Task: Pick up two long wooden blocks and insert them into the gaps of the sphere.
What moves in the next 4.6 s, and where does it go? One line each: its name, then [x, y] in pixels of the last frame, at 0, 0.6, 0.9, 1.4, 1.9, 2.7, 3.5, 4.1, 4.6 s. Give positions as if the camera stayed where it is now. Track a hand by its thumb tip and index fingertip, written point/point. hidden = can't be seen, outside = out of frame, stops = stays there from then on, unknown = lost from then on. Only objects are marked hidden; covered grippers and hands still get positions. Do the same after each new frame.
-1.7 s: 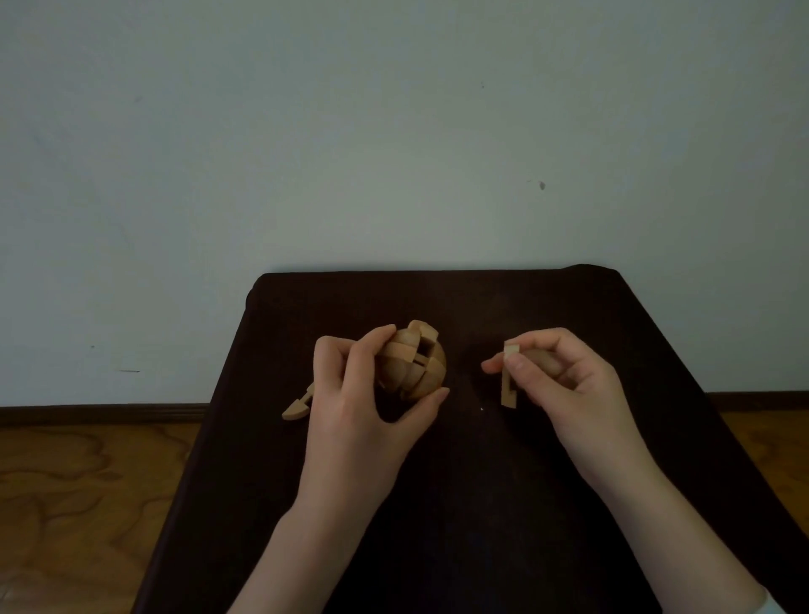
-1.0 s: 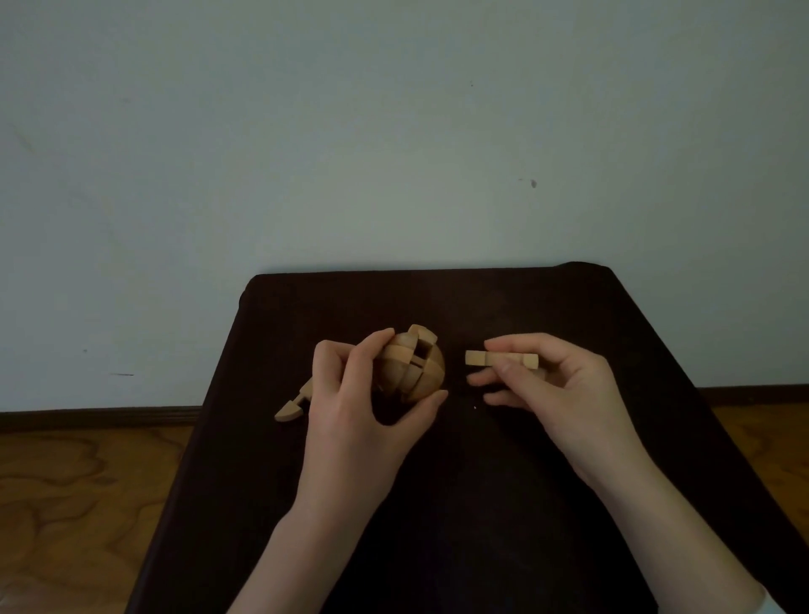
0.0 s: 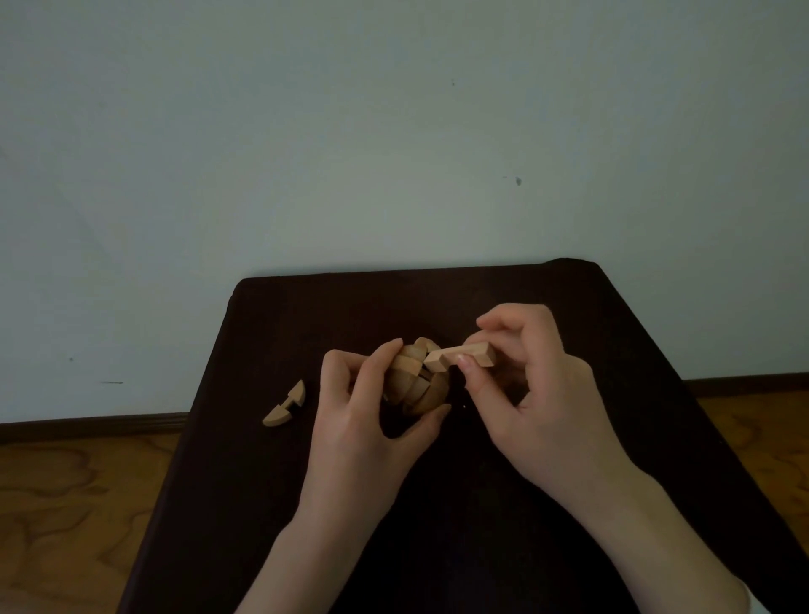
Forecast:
wooden puzzle sphere: [416, 377] [423, 381] [425, 381] [421, 382] [423, 379] [428, 378] [372, 351] [367, 349] [394, 365]
long wooden block with wide notch: [460, 357] [467, 361] [469, 361] [462, 360] [457, 362] hidden [410, 366] [421, 356] [455, 339]
left hand: [446, 423]/[406, 340] [452, 426]/[416, 344] [451, 426]/[413, 345] [449, 427]/[413, 346] [447, 424]/[412, 349] [455, 428]/[419, 346] [400, 394]/[356, 317] [398, 392]/[356, 315] [424, 409]/[388, 329]
right hand: [455, 362]/[473, 316] [458, 371]/[472, 327] [456, 368]/[460, 318] [458, 362]/[449, 352] [458, 363]/[447, 353] [469, 330]/[437, 338] [436, 366]/[432, 343] [424, 357]/[424, 347] [487, 339]/[476, 309]

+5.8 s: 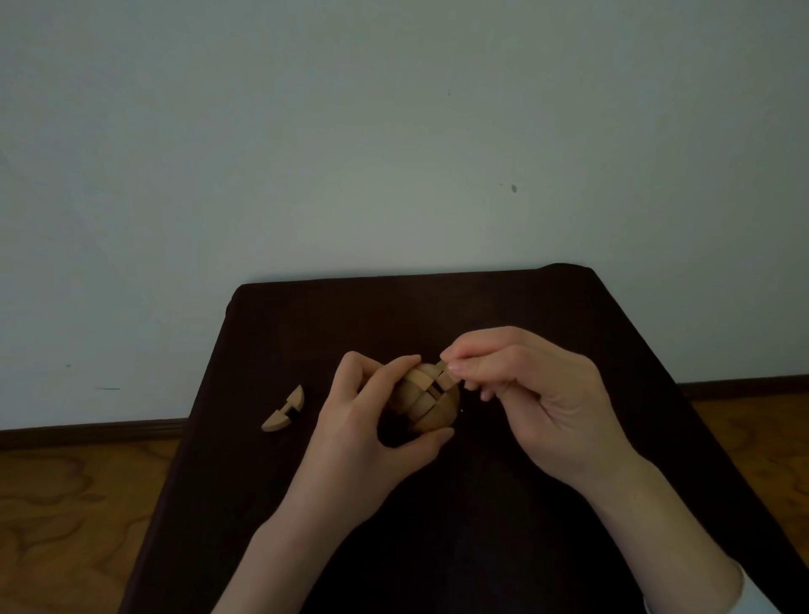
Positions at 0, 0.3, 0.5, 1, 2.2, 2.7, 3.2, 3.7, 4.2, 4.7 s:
left hand: [452, 446]/[428, 353] [455, 449]/[436, 353] [454, 446]/[434, 352] [453, 441]/[430, 347] [449, 433]/[424, 343] [450, 435]/[428, 344] [448, 432]/[424, 341] [450, 432]/[425, 342] [448, 429]/[423, 338] [454, 434]/[425, 348]
right hand: [484, 363]/[449, 365] [478, 364]/[440, 373] [472, 363]/[433, 346] [445, 378]/[424, 372] [437, 373]/[415, 368] [438, 375]/[410, 374] [438, 379]/[409, 377] [441, 374]/[416, 371] [433, 377]/[408, 383] [440, 373]/[415, 385]

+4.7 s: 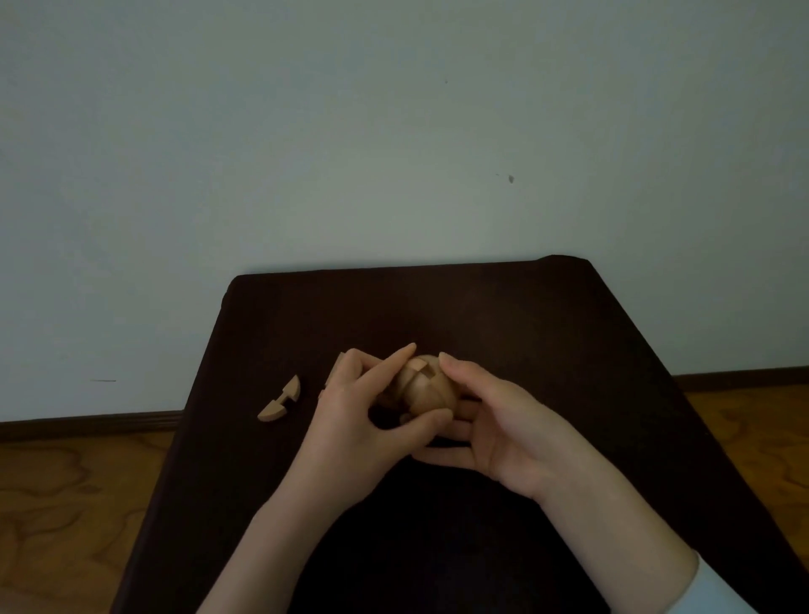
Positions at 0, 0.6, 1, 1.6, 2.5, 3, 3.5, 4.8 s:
wooden puzzle sphere: [425, 389] [433, 393] [433, 394] [434, 389] [438, 381] [438, 376] [442, 377] [430, 369]
left hand: [448, 422]/[421, 338] [452, 438]/[437, 354] [454, 440]/[437, 346] [438, 432]/[431, 343] [432, 415]/[431, 335] [432, 415]/[431, 333] [432, 410]/[428, 329] [442, 409]/[415, 319]
right hand: [435, 363]/[411, 374] [445, 368]/[420, 383] [440, 379]/[417, 387] [434, 378]/[418, 382] [445, 373]/[422, 380] [479, 340]/[433, 366] [474, 324]/[398, 355] [463, 343]/[410, 353]

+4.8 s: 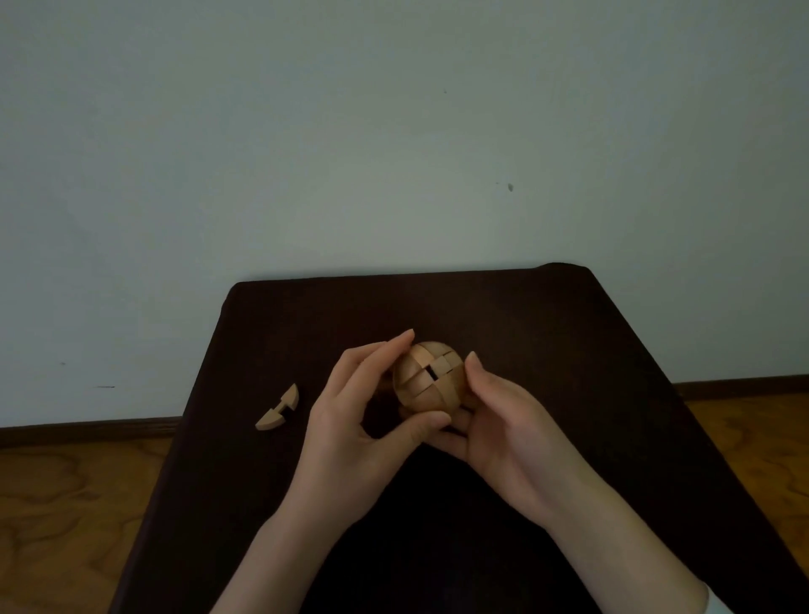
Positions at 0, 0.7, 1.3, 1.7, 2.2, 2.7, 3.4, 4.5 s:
left hand: [442, 420]/[415, 329] [427, 411]/[425, 347] [428, 411]/[420, 339] [418, 406]/[413, 333] [421, 412]/[424, 337] [427, 419]/[436, 347] [420, 402]/[409, 348] [421, 418]/[447, 368]
right hand: [463, 352]/[410, 363] [456, 363]/[418, 353] [447, 371]/[411, 348] [440, 377]/[409, 340] [457, 379]/[415, 339] [459, 405]/[411, 350] [443, 393]/[433, 335] [432, 405]/[442, 352]

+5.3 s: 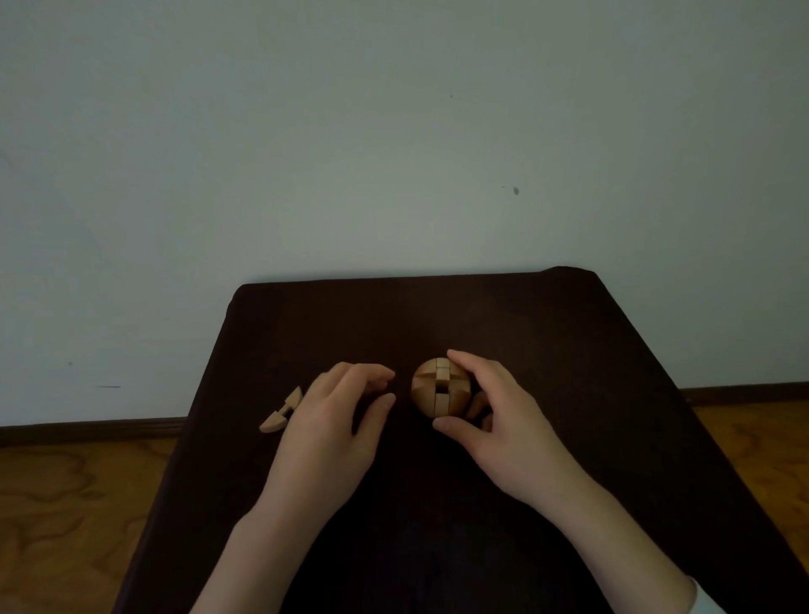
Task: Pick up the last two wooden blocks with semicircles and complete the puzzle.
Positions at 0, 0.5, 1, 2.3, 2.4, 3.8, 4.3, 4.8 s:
notched semicircular wooden block: [281, 411] [282, 410] [283, 408] [400, 391] [399, 386] [428, 374] stops
long wooden block with narrow notch: [337, 388] [337, 388] [337, 388] hidden hidden [335, 386] [343, 378] [360, 375]
left hand: [395, 401]/[400, 368] [302, 383]/[298, 355] [337, 423]/[293, 357] [380, 401]/[409, 387] [381, 397]/[407, 381] [346, 404]/[331, 384] [325, 372]/[337, 359] [361, 383]/[374, 353]
right hand: [433, 417]/[445, 341] [435, 418]/[440, 342] [451, 424]/[448, 338] [416, 402]/[397, 370] [419, 397]/[404, 365] [441, 384]/[428, 360] [443, 389]/[427, 361] [444, 387]/[431, 353]

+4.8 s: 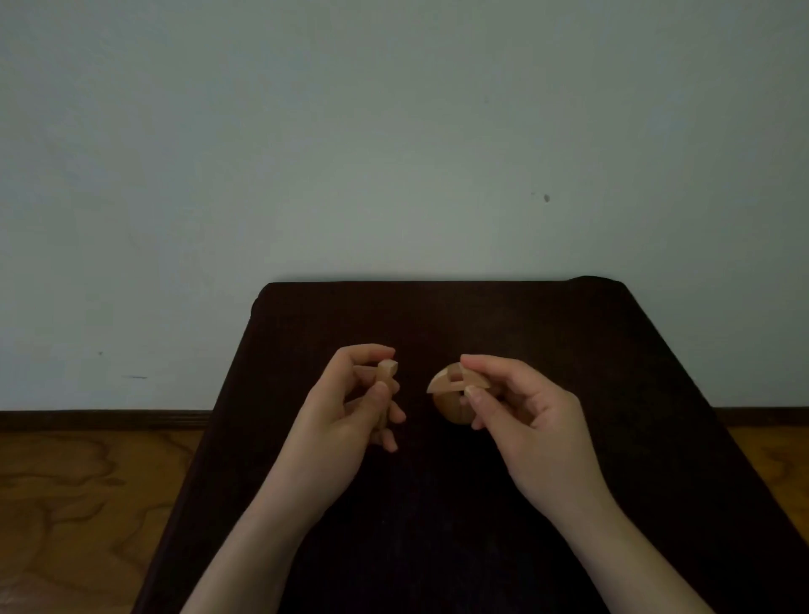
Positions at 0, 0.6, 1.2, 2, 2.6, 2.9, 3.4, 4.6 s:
notched semicircular wooden block: [458, 382] [447, 374] [445, 373] [442, 373] [448, 377] [451, 375] [540, 335] [522, 338]
long wooden block with narrow notch: [386, 377] [443, 387] [451, 386] [446, 382] [458, 378] [483, 368] [517, 355] [498, 361]
left hand: [385, 386]/[400, 356] [440, 404]/[454, 376] [448, 403]/[457, 380] [438, 402]/[447, 376] [453, 406]/[460, 380] [464, 415]/[462, 372] [479, 438]/[436, 342] [475, 436]/[448, 350]
right hand: [469, 394]/[458, 359] [460, 395]/[458, 362] [456, 399]/[454, 369] [449, 405]/[453, 375] [454, 396]/[457, 381] [461, 390]/[450, 366] [546, 347]/[536, 327] [529, 351]/[513, 327]

